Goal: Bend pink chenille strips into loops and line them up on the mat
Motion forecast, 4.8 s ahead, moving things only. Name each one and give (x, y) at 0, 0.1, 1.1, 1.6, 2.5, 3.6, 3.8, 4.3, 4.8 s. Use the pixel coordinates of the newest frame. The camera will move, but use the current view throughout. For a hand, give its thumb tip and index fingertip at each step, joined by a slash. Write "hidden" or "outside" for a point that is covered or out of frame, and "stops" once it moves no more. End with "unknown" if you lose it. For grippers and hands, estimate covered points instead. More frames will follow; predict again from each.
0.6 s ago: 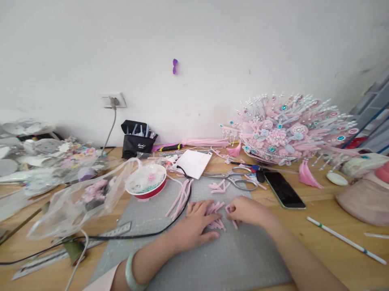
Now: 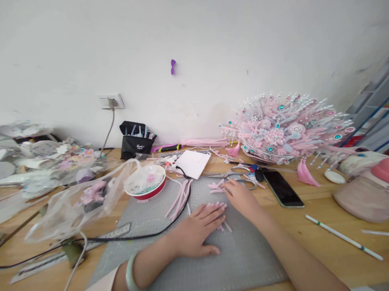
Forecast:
bunch of bent pink chenille strips: (218, 213) (218, 214) (217, 212) (217, 211) (218, 209) (214, 206) (215, 206) (217, 208) (219, 210)
bent pink chenille strip: (217, 190) (217, 190) (221, 193) (221, 205) hidden hidden hidden hidden hidden
bent pink chenille strip: hidden hidden hidden (227, 189) (224, 193) (226, 205) (226, 207) (231, 217) (234, 220)
left hand: (220, 256)/(228, 217) (220, 258)/(227, 218) (220, 248)/(225, 217) unknown
right hand: (226, 189)/(221, 189) (225, 191)/(220, 190) (222, 195)/(220, 197) (229, 210)/(229, 212) (224, 193)/(221, 195) (229, 213)/(233, 221) (231, 214)/(232, 220) (234, 201)/(235, 207) (224, 193)/(222, 195)

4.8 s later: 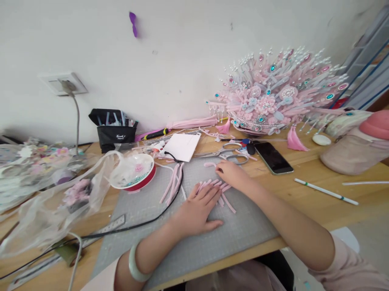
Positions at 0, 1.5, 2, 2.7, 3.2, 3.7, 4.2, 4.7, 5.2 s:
bunch of bent pink chenille strips: (214, 188) (213, 186) (211, 192) (212, 189) (209, 177) (203, 165) stops
bent pink chenille strip: (212, 165) (242, 183) (239, 187) hidden hidden hidden hidden hidden hidden
pink chenille strip: (174, 184) (174, 184) (174, 184) (174, 184) (174, 184) (179, 167) (183, 177) (196, 177) (201, 181)
left hand: (222, 226)/(223, 192) (223, 229)/(230, 195) (195, 189)/(190, 199) (200, 198)/(201, 194) (202, 185)/(202, 185) (189, 178)/(192, 175) (180, 180)/(180, 182) (197, 177)/(196, 191) (203, 181)/(200, 188)
right hand: (218, 171)/(216, 174) (242, 196)/(249, 203) (238, 196)/(244, 206) (225, 186)/(223, 192) (210, 184)/(213, 182) (205, 169)/(207, 167) (205, 165)/(207, 163) (198, 171)/(193, 176) (202, 167)/(198, 173)

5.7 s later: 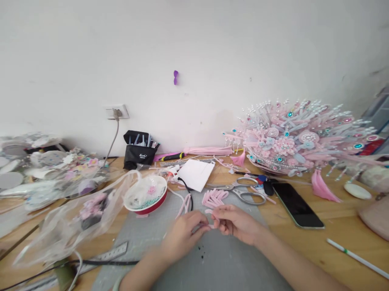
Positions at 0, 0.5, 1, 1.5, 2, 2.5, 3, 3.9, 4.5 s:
pink chenille strip: (210, 223) (212, 232) (216, 234) (208, 216) (212, 218) (211, 212) (211, 226) (213, 236) (211, 230)
left hand: (208, 228)/(208, 231) (207, 230)/(206, 232) (206, 231)/(209, 235) (201, 219)/(203, 225) (207, 218)/(203, 227) (206, 218)/(204, 224) (212, 226)/(208, 230) (208, 234)/(210, 240) (213, 226)/(207, 237)
right hand: (212, 214)/(213, 221) (212, 228)/(216, 235) (214, 225)/(217, 231) (215, 216)/(212, 208) (212, 213)/(213, 218) (212, 213)/(209, 204) (214, 224)/(207, 222) (211, 228)/(215, 239) (214, 227)/(218, 239)

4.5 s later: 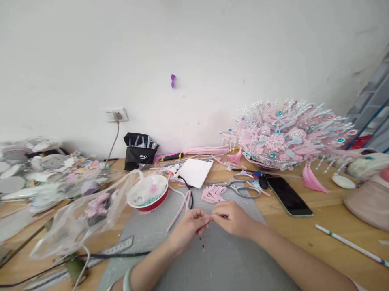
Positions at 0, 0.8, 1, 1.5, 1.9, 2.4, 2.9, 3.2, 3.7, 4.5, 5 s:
pink chenille strip: (210, 217) (208, 216) (208, 217) (211, 205) (212, 212) (210, 206) (212, 211) (214, 215) (216, 217) (216, 218) (210, 212)
left hand: (212, 216)/(207, 225) (210, 215)/(207, 223) (209, 219)/(208, 226) (207, 210)/(204, 220) (211, 214)/(206, 223) (209, 209)/(206, 220) (212, 214)/(209, 224) (214, 218)/(212, 228) (215, 220)/(213, 229) (215, 220)/(214, 230) (212, 214)/(211, 224)
right hand: (213, 216)/(217, 227) (212, 216)/(212, 223) (212, 216)/(217, 223) (208, 212)/(212, 215) (208, 210)/(216, 218) (215, 199)/(214, 203) (215, 203)/(210, 200) (217, 205)/(212, 206) (219, 207)/(211, 208) (217, 206)/(214, 211) (210, 207)/(210, 212)

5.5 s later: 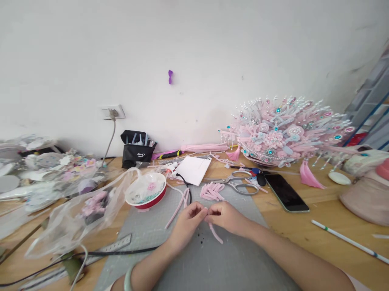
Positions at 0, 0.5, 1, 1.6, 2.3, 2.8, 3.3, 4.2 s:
pink chenille strip: (211, 227) (202, 208) (199, 208) (200, 224) (200, 212) (224, 193) stops
pink chenille strip: (185, 199) (185, 199) (185, 199) (185, 199) (185, 199) (186, 197) (184, 199) (205, 205)
left hand: (209, 208)/(206, 216) (199, 206)/(198, 211) (194, 204)/(193, 208) (202, 213)/(199, 218) (198, 203)/(200, 206) (196, 211)/(194, 208) (189, 210)/(187, 205) (204, 211)/(203, 218)
right hand: (204, 218)/(210, 225) (205, 210)/(210, 217) (206, 212)/(205, 216) (204, 233)/(201, 238) (208, 215)/(202, 217) (229, 193)/(228, 196) (227, 188)/(226, 192) (213, 197)/(211, 208)

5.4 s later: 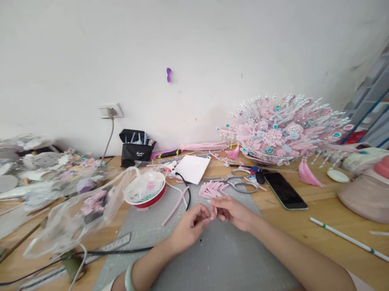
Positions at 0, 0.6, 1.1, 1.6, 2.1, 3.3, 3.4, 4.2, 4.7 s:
pink chenille strip: (213, 213) (211, 227) (214, 229) (212, 227) (206, 203) (207, 205) (207, 205) (209, 209) (209, 208)
left hand: (212, 218)/(209, 220) (210, 213)/(205, 223) (212, 220)/(210, 231) (216, 230)/(212, 236) (208, 207)/(204, 216) (212, 210)/(210, 219) (212, 210)/(210, 215) (203, 204)/(206, 213) (206, 206)/(208, 211)
right hand: (211, 201)/(212, 214) (209, 222)/(214, 231) (210, 229)/(214, 234) (211, 231)/(213, 224) (210, 202)/(208, 207) (211, 200)/(207, 209) (212, 199)/(207, 209) (212, 197)/(209, 203) (212, 197)/(209, 203)

